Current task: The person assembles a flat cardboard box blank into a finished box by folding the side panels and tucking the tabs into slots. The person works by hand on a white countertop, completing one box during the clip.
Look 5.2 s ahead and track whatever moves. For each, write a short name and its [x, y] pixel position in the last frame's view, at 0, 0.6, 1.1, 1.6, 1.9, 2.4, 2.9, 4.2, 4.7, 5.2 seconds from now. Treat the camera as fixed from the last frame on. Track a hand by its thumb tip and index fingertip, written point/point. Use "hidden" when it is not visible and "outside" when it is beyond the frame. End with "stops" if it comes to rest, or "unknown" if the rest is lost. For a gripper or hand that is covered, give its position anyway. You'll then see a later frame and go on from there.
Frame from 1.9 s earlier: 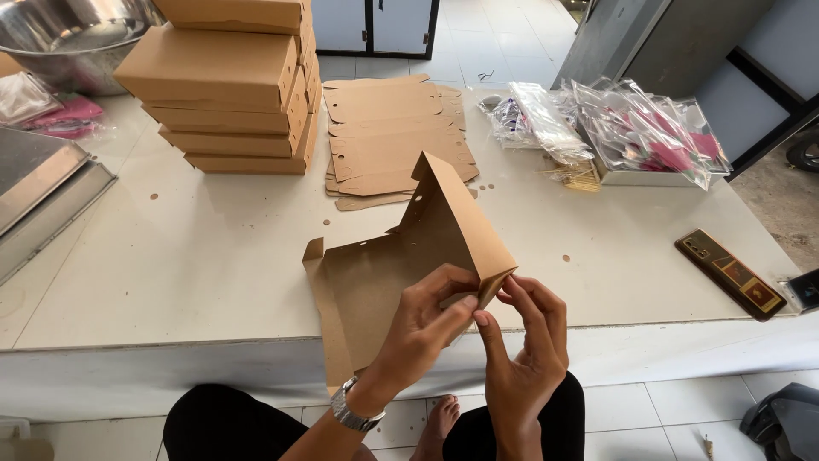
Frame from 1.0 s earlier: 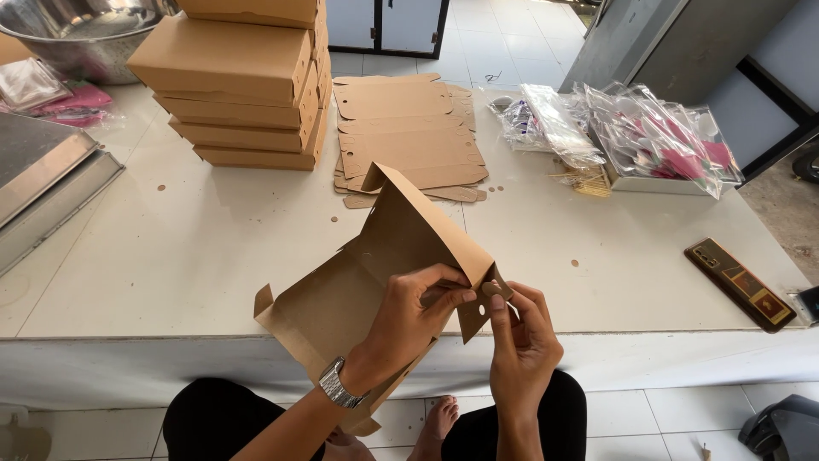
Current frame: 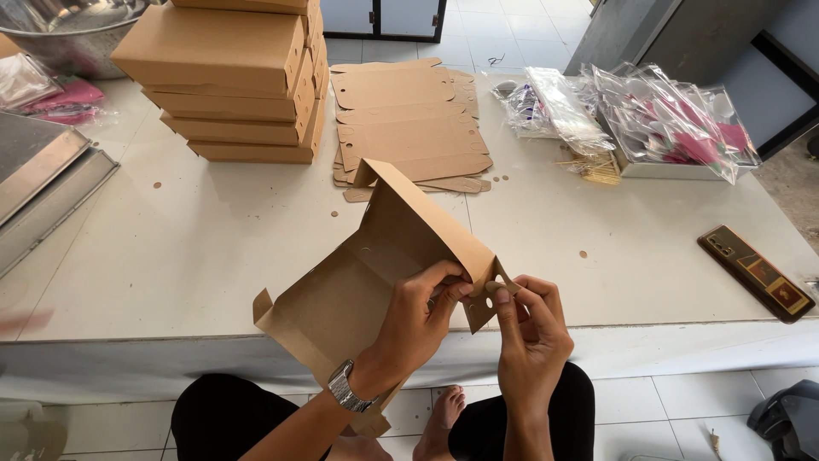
brown cardboard box with hinged lid: [371, 271] [375, 271] [376, 270] [373, 272] [377, 273] [385, 268] [380, 276] [385, 257] [383, 264] [377, 260]
left hand: [467, 282]/[467, 288] [486, 302]/[482, 286] [478, 296]/[480, 290] [470, 298]/[473, 287] [472, 298]/[483, 283] [446, 347]/[434, 305] [445, 330]/[440, 331] [444, 310]/[449, 311] [454, 310]/[455, 301] [451, 307]/[461, 286]
right hand: [502, 292]/[493, 287] [496, 294]/[488, 300] [485, 297]/[486, 305] [489, 297]/[486, 300] [483, 296]/[483, 300] [461, 311]/[479, 319] [470, 311]/[469, 318] [475, 304]/[468, 303] [471, 300]/[465, 298] [465, 301]/[463, 296]

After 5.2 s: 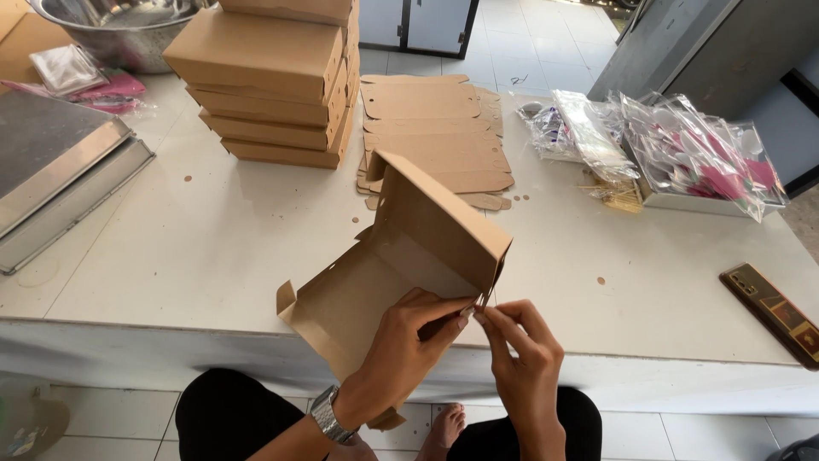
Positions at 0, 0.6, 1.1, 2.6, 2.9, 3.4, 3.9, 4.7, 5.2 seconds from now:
brown cardboard box with hinged lid: [397, 265] [395, 262] [391, 265] [515, 250] [486, 261] [479, 260] [479, 243] [516, 231] [490, 238]
left hand: [466, 319]/[478, 298] [466, 312]/[468, 303] [462, 314]/[467, 305] [480, 372]/[498, 349] [536, 406]/[552, 314] [581, 296]/[578, 304] [609, 302]/[589, 288] [481, 314]/[475, 312] [484, 306]/[493, 314]
right hand: [481, 314]/[479, 309] [481, 321]/[483, 310] [483, 316]/[480, 316] [588, 311]/[663, 276] [599, 328]/[621, 316] [595, 366]/[601, 354] [603, 367]/[592, 363] [526, 317]/[527, 294] [539, 320]/[542, 306]

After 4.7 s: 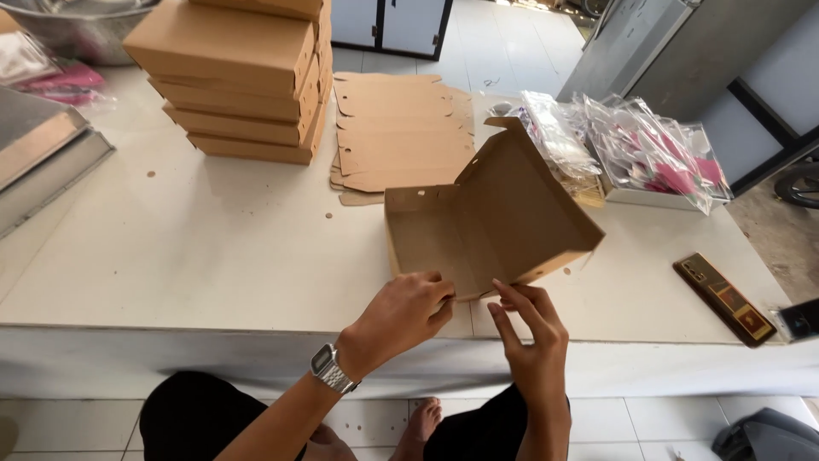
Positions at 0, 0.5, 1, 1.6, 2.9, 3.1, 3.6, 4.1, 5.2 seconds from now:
brown cardboard box with hinged lid: [484, 224] [459, 232] [488, 233] [459, 235] [371, 264] [377, 257] [378, 260] [368, 258] [366, 249]
left hand: [452, 307]/[446, 304] [455, 298]/[464, 305] [456, 303]/[477, 310] [423, 331]/[428, 283] [445, 304]/[448, 307] [457, 307]/[460, 303] [460, 311]/[463, 314] [456, 310]/[459, 303] [454, 306]/[449, 292]
right hand: [494, 307]/[494, 285] [506, 309]/[509, 296] [508, 297]/[509, 299] [510, 324]/[506, 316] [482, 317]/[483, 305] [477, 313]/[476, 301] [482, 312]/[476, 303] [477, 313]/[470, 304] [471, 301]/[467, 295]

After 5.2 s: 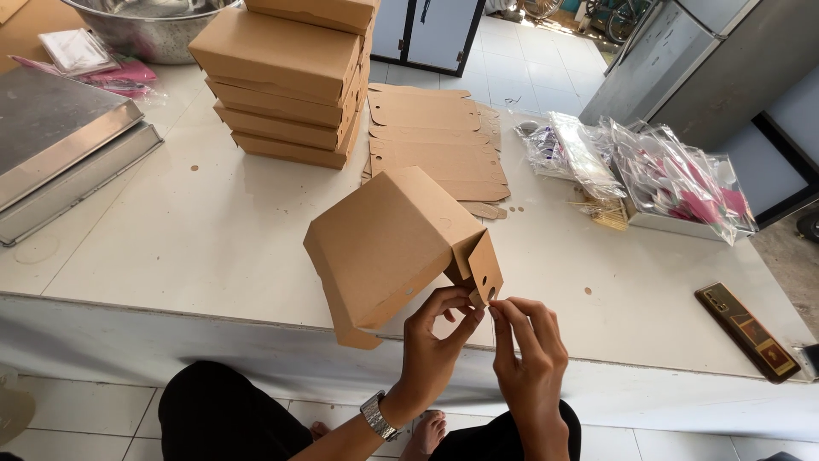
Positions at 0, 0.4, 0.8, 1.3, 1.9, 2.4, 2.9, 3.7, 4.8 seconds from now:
brown cardboard box with hinged lid: [399, 251] [403, 246] [398, 256] [400, 252] [415, 249] [416, 250] [400, 267] [393, 278] [402, 265]
left hand: [480, 312]/[476, 299] [479, 312]/[480, 299] [476, 297]/[479, 291] [480, 300]/[485, 296] [479, 318]/[486, 301] [460, 282]/[464, 281] [474, 294]/[461, 281] [477, 298]/[483, 287] [479, 305]/[480, 293]
right hand: [498, 309]/[495, 303] [496, 309]/[495, 304] [491, 309]/[489, 299] [493, 301]/[494, 300] [487, 314]/[495, 306] [474, 325]/[506, 294] [505, 304]/[504, 288] [503, 306]/[497, 288] [495, 303]/[497, 300]

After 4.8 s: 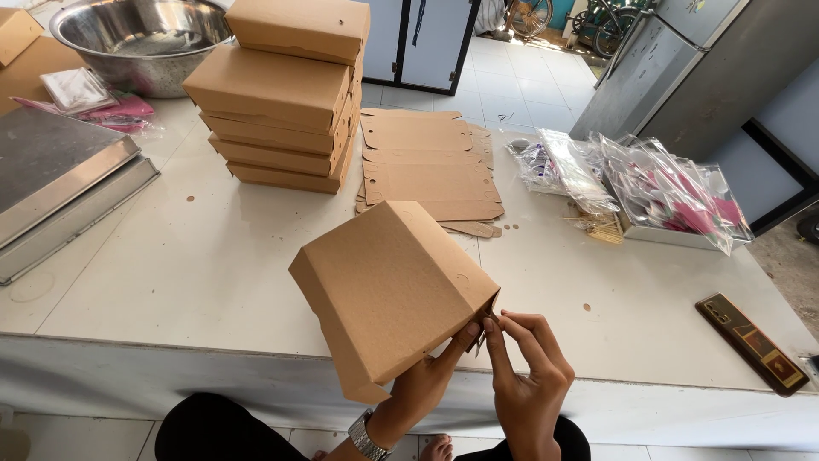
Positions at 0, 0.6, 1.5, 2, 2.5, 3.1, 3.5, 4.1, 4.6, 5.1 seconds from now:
brown cardboard box with hinged lid: [394, 289] [391, 286] [383, 284] [403, 286] [456, 258] [448, 279] [429, 282] [429, 294] [421, 296] [426, 291]
left hand: [472, 328]/[474, 316] [468, 328]/[460, 314] [465, 319]/[463, 301] [484, 342]/[486, 329] [489, 326]/[472, 265] [489, 328]/[494, 319] [478, 330]/[474, 324] [476, 335]/[473, 331] [469, 331]/[470, 334] [481, 332]/[478, 329]
right hand: [489, 326]/[490, 322] [479, 326]/[483, 324] [477, 322]/[478, 316] [486, 326]/[523, 278] [467, 354]/[479, 346] [474, 352]/[512, 350] [498, 344]/[504, 337] [495, 353]/[498, 345] [498, 346]/[497, 338] [497, 344]/[494, 335]

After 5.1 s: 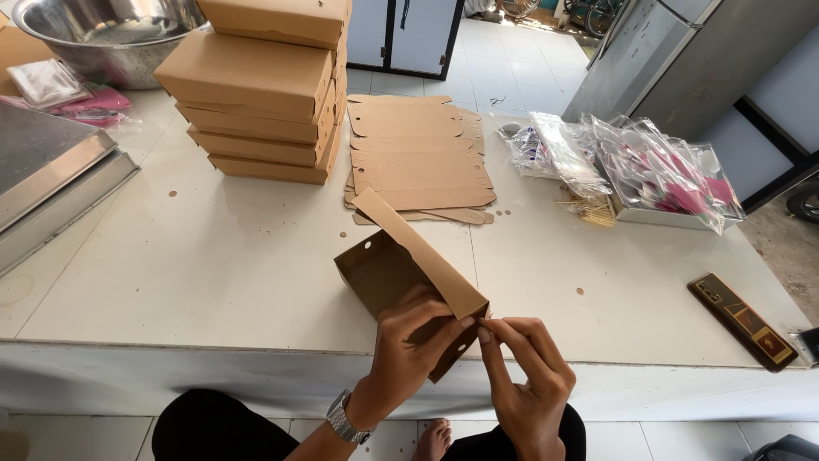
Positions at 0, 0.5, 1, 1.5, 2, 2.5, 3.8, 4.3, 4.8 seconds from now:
brown cardboard box with hinged lid: [413, 279] [406, 282] [399, 273] [404, 274] [403, 278] [402, 268] [392, 256] stops
left hand: [470, 319]/[467, 316] [469, 318]/[466, 318] [461, 316]/[464, 307] [469, 314]/[473, 304] [469, 314]/[471, 303] [467, 309]/[469, 295] [451, 301]/[451, 298] [455, 303]/[455, 301] [456, 305]/[458, 300]
right hand: [486, 330]/[483, 321] [487, 323]/[483, 315] [480, 316]/[475, 311] [482, 316]/[486, 308] [486, 308]/[495, 296] [478, 305]/[483, 299] [471, 304]/[473, 297] stops

